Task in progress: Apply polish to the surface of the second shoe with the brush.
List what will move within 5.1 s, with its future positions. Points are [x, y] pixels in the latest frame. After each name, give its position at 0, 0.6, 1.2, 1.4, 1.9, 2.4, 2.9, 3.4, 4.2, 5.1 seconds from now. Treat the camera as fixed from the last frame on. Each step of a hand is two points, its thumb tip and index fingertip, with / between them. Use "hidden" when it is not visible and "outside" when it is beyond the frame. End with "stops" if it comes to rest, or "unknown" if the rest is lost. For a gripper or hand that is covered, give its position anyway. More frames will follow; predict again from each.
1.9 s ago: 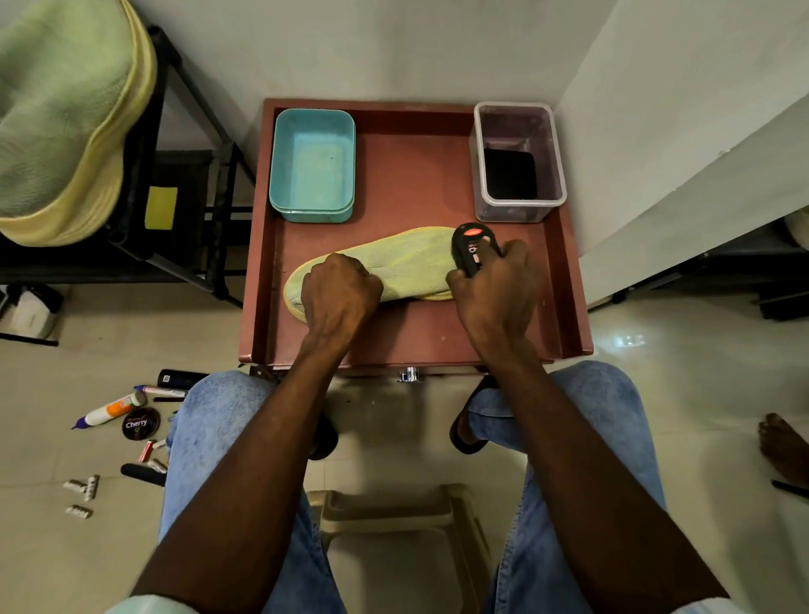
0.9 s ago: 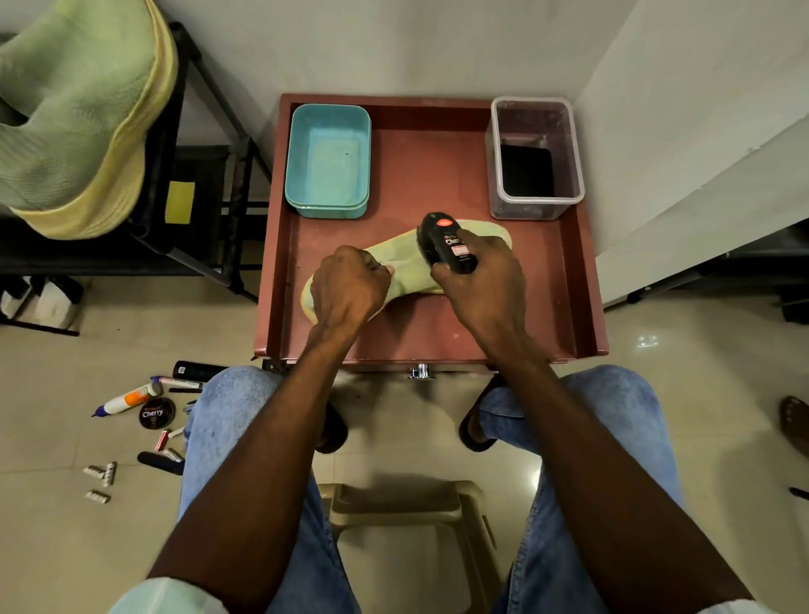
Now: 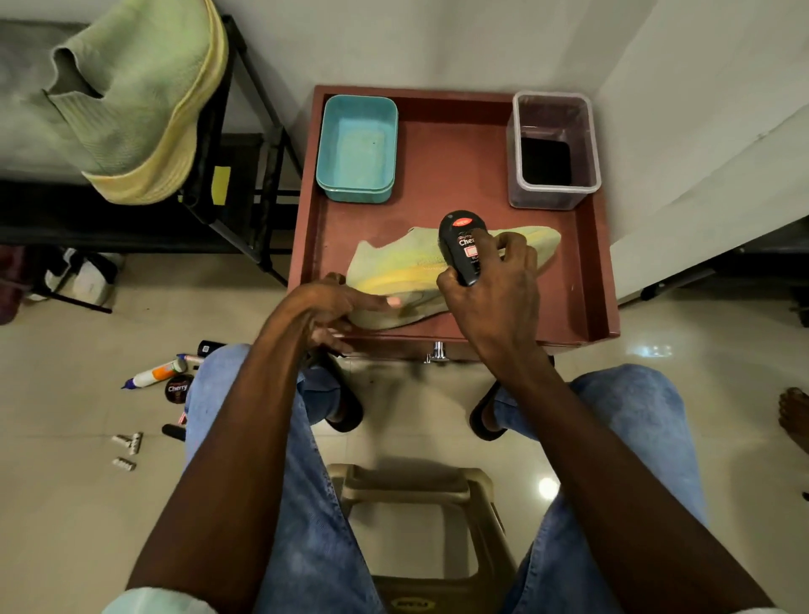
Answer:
light green slip-on shoe with yellow sole: [427, 268] [467, 293] [459, 304] [457, 309] [465, 311] [466, 308] [460, 318] [471, 311] [466, 316] [475, 310]
black shoe brush with red logo: [465, 247] [511, 292] [473, 337] [474, 334] [454, 346] [414, 376] [521, 309] [447, 335] [463, 330] [427, 364]
left hand: [402, 305]/[376, 303] [412, 282]/[419, 296] [398, 318]/[399, 322] [396, 317]/[397, 322] [399, 324]/[398, 324] [399, 329]/[407, 329] [397, 318]/[398, 318] [395, 312]/[398, 316] [399, 316]/[407, 309] [399, 316]/[414, 315]
right hand: [451, 269]/[477, 233] [502, 315]/[525, 272] [443, 381]/[459, 326] [470, 361]/[485, 315] [442, 379]/[456, 326] [422, 404]/[431, 347] [493, 330]/[513, 291] [442, 365]/[454, 313] [452, 362]/[466, 315] [441, 384]/[450, 334]

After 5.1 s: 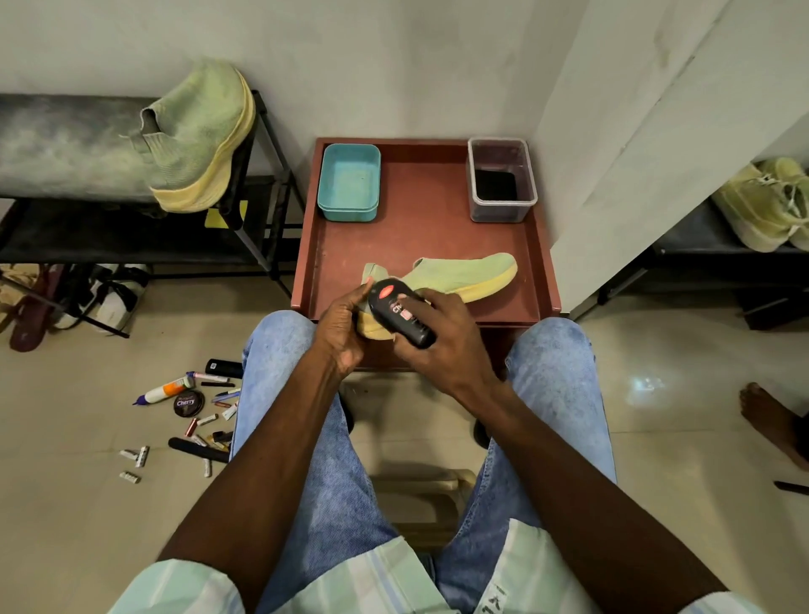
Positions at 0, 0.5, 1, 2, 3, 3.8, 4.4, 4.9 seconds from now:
light green slip-on shoe with yellow sole: [439, 281] [435, 283] [421, 292] [434, 286] [426, 293] [415, 293] stops
black shoe brush with red logo: [401, 311] [406, 306] [452, 282] [417, 297] [477, 280] [489, 280] [473, 287] [468, 293]
left hand: [381, 285]/[394, 289] [378, 286]/[384, 289] [365, 284]/[363, 283] [375, 290]/[375, 292] [368, 287]/[366, 284] [353, 283]/[342, 283] [356, 287]/[344, 285] [355, 290]/[348, 274]
right hand: [412, 324]/[417, 290] [413, 323]/[419, 294] [440, 300]/[455, 277] [411, 322]/[419, 293] [466, 293]/[481, 272] [471, 299]/[490, 277] [459, 310]/[474, 285] [448, 315]/[459, 294]

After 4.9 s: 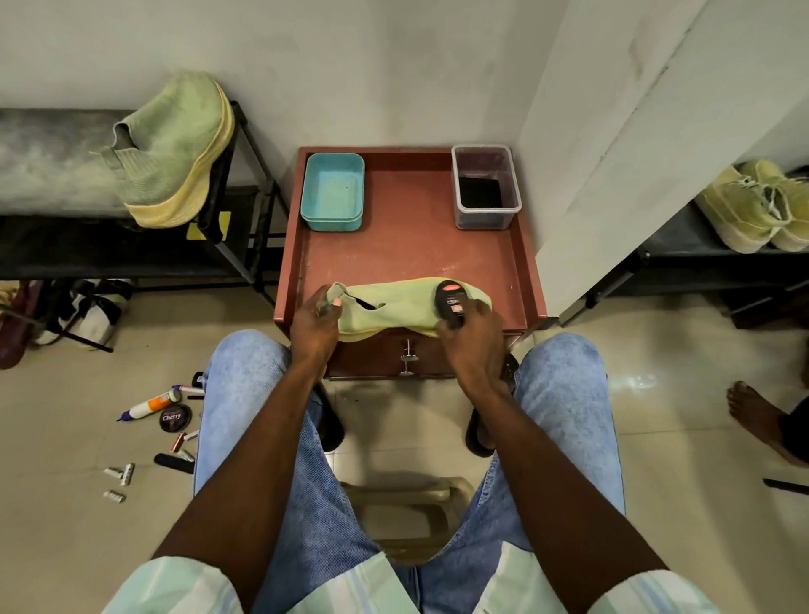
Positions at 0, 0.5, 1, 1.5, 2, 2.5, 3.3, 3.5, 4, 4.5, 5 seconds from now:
light green slip-on shoe with yellow sole: [402, 306] [399, 309] [395, 307] [399, 308] [397, 299] [395, 303] [407, 300] [417, 287] [417, 276] [421, 283] [421, 283]
black shoe brush with red logo: [453, 304] [444, 311] [446, 311] [439, 329] [420, 316] [413, 304] [427, 337] [435, 308] [421, 299] [424, 340] [431, 336]
left hand: [338, 303]/[331, 286] [388, 304]/[396, 340] [383, 318]/[379, 313] [404, 336]/[404, 337] [391, 323]/[394, 332] [383, 319]/[383, 328] [382, 317]/[380, 330] [398, 303]/[391, 312] [391, 312]/[384, 319] [394, 310]/[380, 319] [395, 316]/[387, 321]
right hand: [432, 326]/[443, 305] [433, 330]/[445, 303] [444, 327]/[457, 309] [440, 346]/[441, 321] [421, 341]/[423, 310] [411, 330]/[413, 298] [431, 359]/[425, 324] [431, 331]/[436, 295] [419, 325]/[422, 295] [432, 363]/[424, 332] [440, 348]/[435, 315]

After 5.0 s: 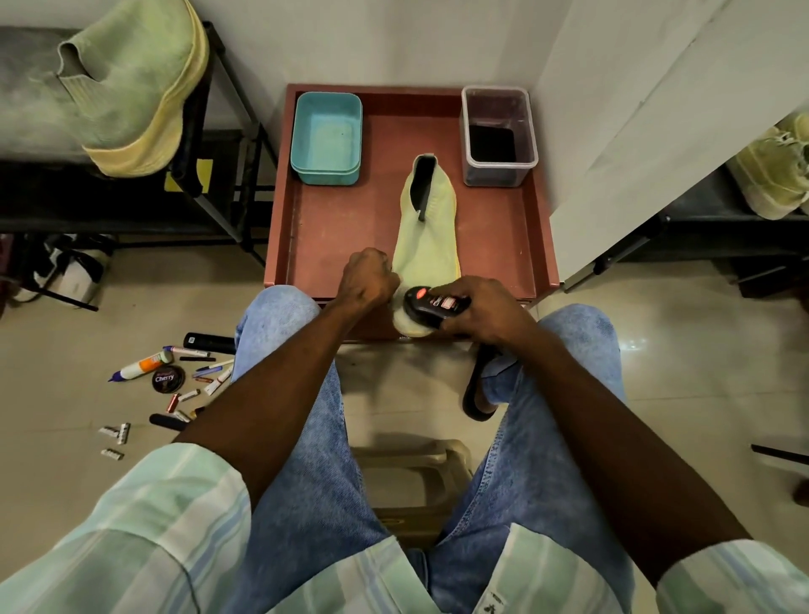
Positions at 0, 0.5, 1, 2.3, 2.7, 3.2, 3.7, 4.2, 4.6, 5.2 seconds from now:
black shoe brush with red logo: [435, 305] [458, 285] [423, 292] [423, 303] [433, 285] [447, 254] [447, 235] [449, 223] [411, 260] [430, 266]
left hand: [395, 282]/[387, 287] [400, 285]/[390, 288] [388, 279]/[383, 280] [389, 265]/[380, 281] [385, 261]/[375, 278] [399, 269]/[387, 286] [423, 312]/[402, 313] [417, 305]/[384, 304] [411, 305]/[381, 301] [375, 270]/[354, 280]
right hand: [444, 319]/[439, 282] [453, 311]/[454, 269] [435, 302]/[438, 270] [434, 328]/[424, 292] [435, 307]/[433, 270] [439, 283]/[445, 247] [442, 261]/[452, 230] [429, 258]/[437, 228] [415, 290]/[415, 255] [419, 298]/[425, 259]

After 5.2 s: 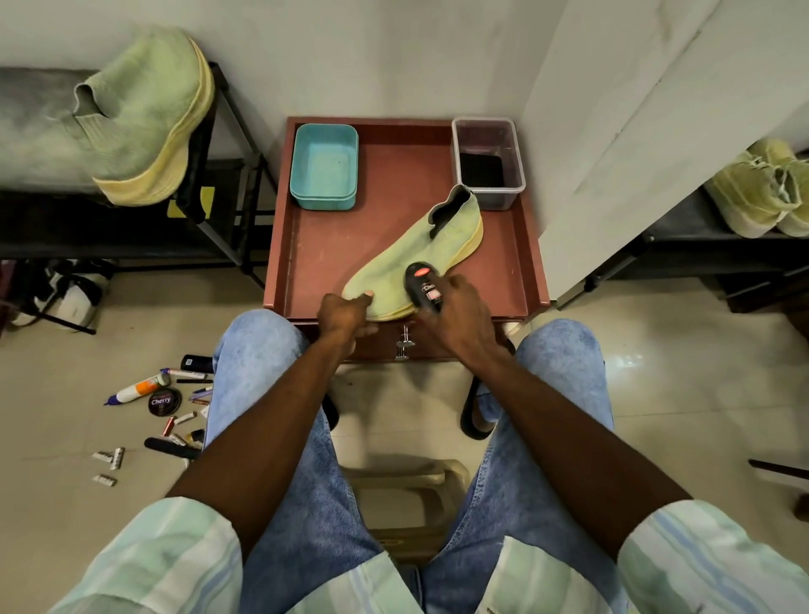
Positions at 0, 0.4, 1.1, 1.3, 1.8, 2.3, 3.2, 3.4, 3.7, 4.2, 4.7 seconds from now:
light green slip-on shoe with yellow sole: [411, 257] [415, 257] [411, 254] [406, 251] [400, 243] [402, 258] [380, 250] [383, 243] [386, 240] [382, 243] [380, 249]
black shoe brush with red logo: [425, 286] [395, 304] [375, 311] [436, 266] [421, 266] [458, 249] [452, 250] [421, 257] [422, 253] [412, 267] [457, 250]
left hand: [371, 291]/[351, 301] [358, 289]/[340, 284] [350, 288]/[344, 286] [352, 287]/[346, 293] [336, 282]/[342, 288] [333, 281]/[328, 285] [352, 268]/[357, 280] [354, 253]/[355, 272] [378, 278]/[369, 244] [371, 280]/[373, 254] [368, 282]/[367, 258]
right hand: [414, 317]/[420, 280] [407, 324]/[410, 289] [380, 340]/[379, 296] [428, 290]/[444, 255] [429, 288]/[441, 249] [444, 273]/[468, 237] [428, 281]/[449, 244] [413, 285]/[427, 245] [413, 277]/[431, 238] [414, 286]/[430, 245] [444, 272]/[463, 244]

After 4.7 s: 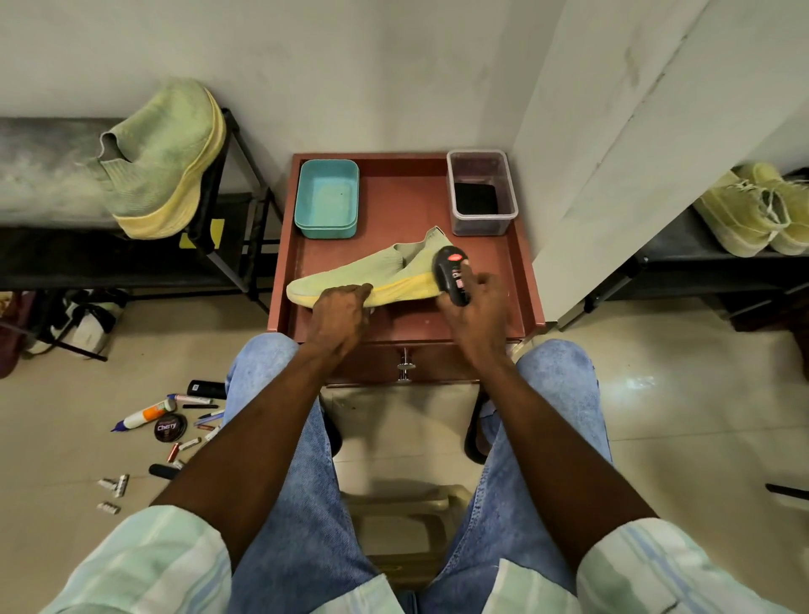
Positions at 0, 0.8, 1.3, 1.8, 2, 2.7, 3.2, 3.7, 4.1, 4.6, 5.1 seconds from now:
light green slip-on shoe with yellow sole: [379, 275] [378, 288] [387, 299] [389, 304] [391, 302] [385, 300] [387, 306] stops
black shoe brush with red logo: [453, 275] [451, 279] [459, 277] [464, 288] [461, 296] [405, 319] [428, 286] [430, 287] [441, 280] [407, 308] [440, 278]
left hand: [368, 306]/[367, 284] [365, 326]/[371, 313] [380, 309]/[376, 292] [399, 271]/[399, 265] [387, 264]/[388, 263] [375, 281]/[371, 263] [376, 279]/[379, 280] stops
right hand: [440, 295]/[459, 268] [435, 301]/[456, 275] [464, 282]/[470, 268] [459, 301]/[473, 277] [455, 306]/[470, 287] [411, 337]/[414, 300] [420, 312]/[428, 281] [430, 309]/[441, 279] [432, 295]/[453, 266] [402, 324]/[410, 292] [419, 309]/[430, 283]

